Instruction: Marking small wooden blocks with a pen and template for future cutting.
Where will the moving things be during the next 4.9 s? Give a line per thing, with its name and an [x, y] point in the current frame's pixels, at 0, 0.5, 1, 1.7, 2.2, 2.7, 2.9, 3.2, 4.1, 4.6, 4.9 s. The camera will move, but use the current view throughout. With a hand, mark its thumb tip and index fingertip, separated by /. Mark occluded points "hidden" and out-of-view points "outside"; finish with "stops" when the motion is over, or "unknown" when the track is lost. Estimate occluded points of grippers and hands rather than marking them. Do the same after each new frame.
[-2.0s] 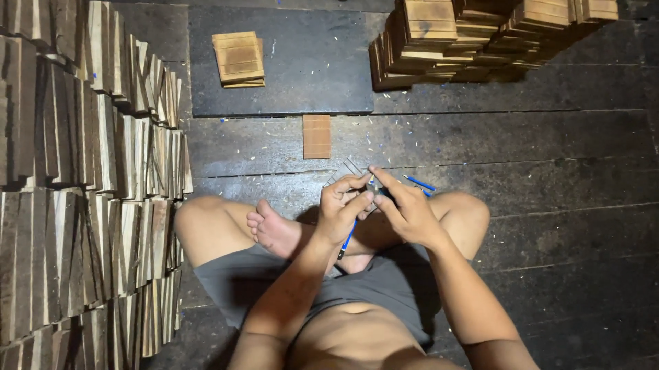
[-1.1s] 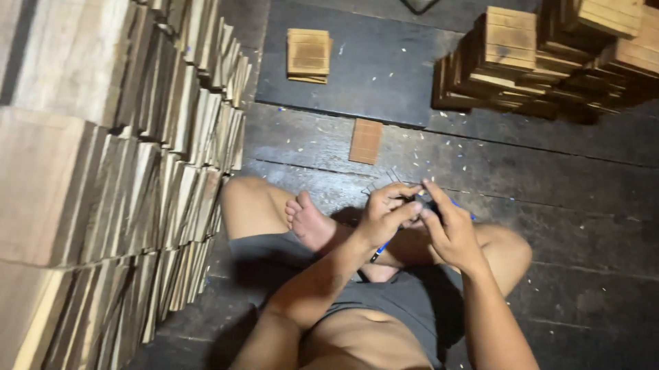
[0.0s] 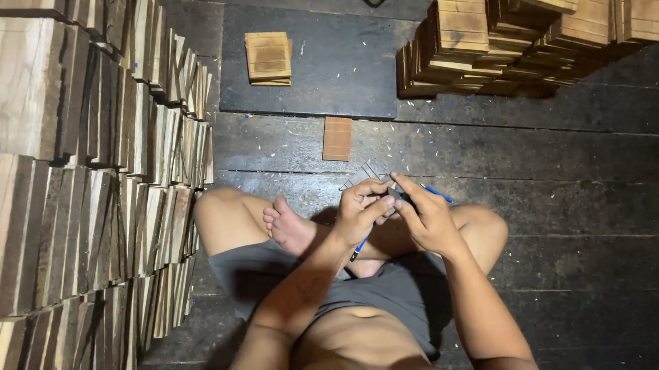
right hand: [400, 203]/[394, 176] [407, 188]/[399, 168] [397, 203]/[392, 177] [405, 202]/[399, 174] [398, 205]/[392, 180] [395, 200]/[388, 183] [397, 198]/[389, 183] [407, 199]/[401, 173] [411, 192]/[404, 174] [397, 207]/[395, 182] [396, 201]/[391, 185]

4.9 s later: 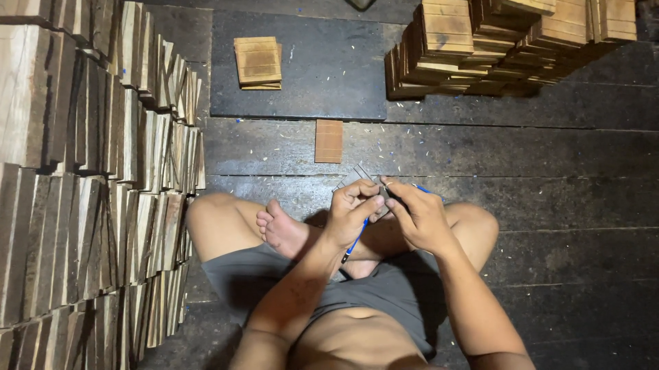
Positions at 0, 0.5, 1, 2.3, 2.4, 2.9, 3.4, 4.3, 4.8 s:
blue pencil: [364, 224] [367, 224] [366, 225] [365, 223] [365, 221] [319, 188] [373, 179] [382, 163] [341, 158]
blue utility knife: [393, 197] [397, 198] [401, 192] [391, 193] [398, 189] [418, 149] [427, 160] stops
gray slotted template: [353, 177] [353, 177] [353, 177] [353, 177] [353, 177] [353, 177] [359, 169] [331, 136] [330, 133]
left hand: [382, 198]/[382, 193] [383, 201]/[386, 186] [383, 200]/[384, 192] [382, 199]/[381, 187] [381, 197]/[381, 183] [303, 153]/[302, 148] [366, 164]/[361, 156] [340, 144]/[321, 130] [331, 162]/[324, 126]
right hand: [388, 200]/[382, 184] [390, 206]/[386, 177] [397, 192]/[388, 174] [390, 197]/[383, 175] [395, 190]/[389, 169] [413, 153]/[420, 142] [369, 186]/[364, 177] [374, 168]/[377, 165] [336, 166]/[339, 152]

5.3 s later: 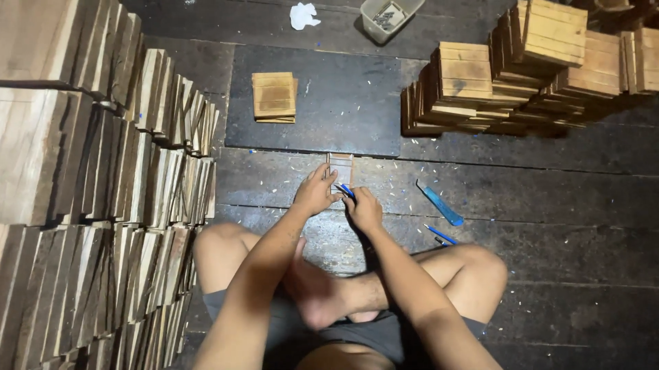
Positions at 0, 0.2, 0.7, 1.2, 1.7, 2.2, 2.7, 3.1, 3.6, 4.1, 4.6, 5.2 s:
blue pencil: [349, 193] [348, 194] [361, 184] [360, 173] [358, 170] [358, 209] [357, 171] [359, 186] [359, 172] [352, 216] [343, 209] [338, 210]
left hand: [338, 198]/[336, 173] [339, 198]/[336, 173] [339, 198]/[338, 175] [340, 189]/[340, 175] [340, 187]/[339, 180] [335, 180]/[336, 179] [333, 178]/[334, 179] [335, 180]/[335, 178] [336, 174]/[336, 176] [339, 177]/[339, 175] [342, 189]/[341, 179] [342, 189]/[340, 180]
right hand: [344, 199]/[349, 194] [344, 198]/[350, 195] [360, 191]/[359, 180] [360, 180]/[358, 169] [356, 175]/[354, 165] [360, 219]/[353, 214] [357, 176]/[352, 166] [359, 190]/[353, 183] [358, 177]/[354, 167] [354, 221]/[350, 210] [342, 211]/[340, 201] [339, 213]/[336, 204]

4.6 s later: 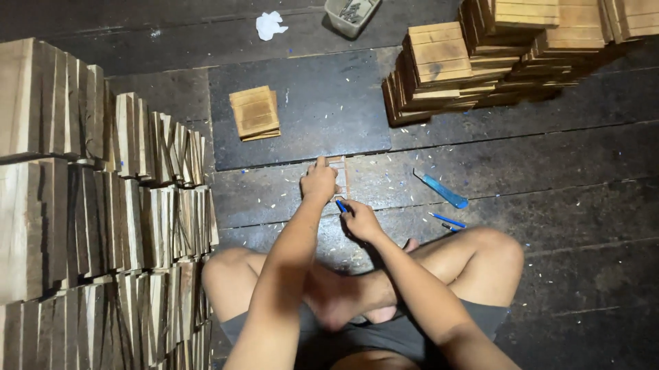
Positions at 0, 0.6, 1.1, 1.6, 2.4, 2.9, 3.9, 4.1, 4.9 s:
blue pencil: [343, 209] [338, 211] [339, 210] [340, 208] [345, 212] [347, 220] [347, 219] [346, 220] [385, 225]
right hand: [342, 212]/[338, 201] [340, 214]/[335, 206] [342, 213]/[336, 206] [339, 210]/[337, 204] [343, 210]/[343, 205] [341, 208]/[341, 205] [342, 210]/[341, 206] [341, 209]/[341, 206] [380, 208]/[377, 203]

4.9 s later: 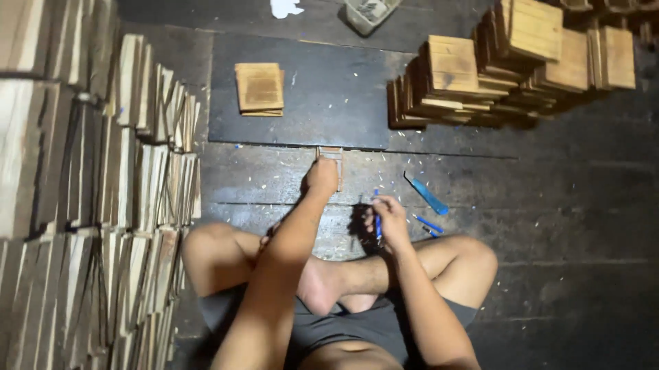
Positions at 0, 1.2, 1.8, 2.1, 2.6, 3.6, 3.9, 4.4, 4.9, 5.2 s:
blue pencil: [378, 219] [320, 158] [322, 124] [320, 158] [319, 126] [323, 164] [326, 185] [358, 198] [439, 243] [439, 240]
gray slotted template: [331, 164] [331, 164] [331, 164] [331, 164] [331, 164] [331, 164] [331, 164] [329, 169] [360, 192] [372, 204]
left hand: [334, 170]/[328, 167] [349, 186]/[344, 184] [347, 193]/[341, 179] [355, 194]/[345, 190] [346, 191]/[340, 178] [330, 195]/[308, 172] [325, 193]/[301, 174] [342, 184]/[320, 170] [360, 207]/[354, 184] [354, 190]/[335, 176]
right hand: [376, 202]/[373, 198] [317, 171]/[319, 166] [319, 136]/[322, 132] [314, 173]/[316, 169] [318, 142]/[319, 139] [320, 165]/[322, 161] [320, 188]/[323, 183] [346, 193]/[351, 192] [429, 233]/[431, 236] [428, 230]/[431, 234]

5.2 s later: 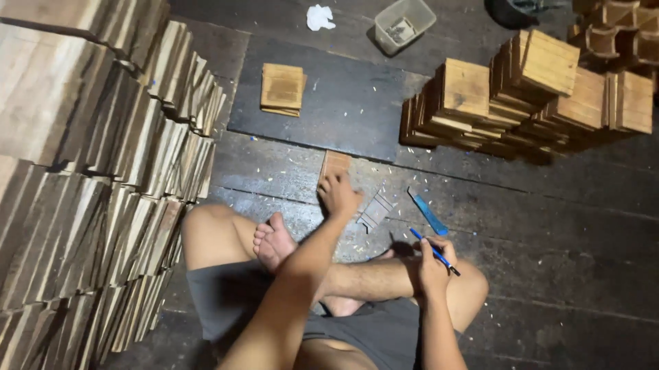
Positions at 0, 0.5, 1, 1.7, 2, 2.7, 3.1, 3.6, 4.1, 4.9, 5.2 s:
blue pencil: [435, 252] [392, 216] [349, 187] [349, 190] stops
gray slotted template: [375, 210] [374, 207] [341, 172] [332, 173] stops
left hand: [360, 193]/[344, 177] [319, 164]/[311, 153] [310, 180]/[310, 162] [318, 193]/[325, 173] [317, 194]/[324, 174] [319, 194]/[324, 175] stops
right hand: [424, 240]/[427, 244] [359, 221]/[385, 208] [327, 182]/[347, 178] [329, 197]/[338, 178] [331, 198]/[340, 183] [333, 197]/[339, 188] stops

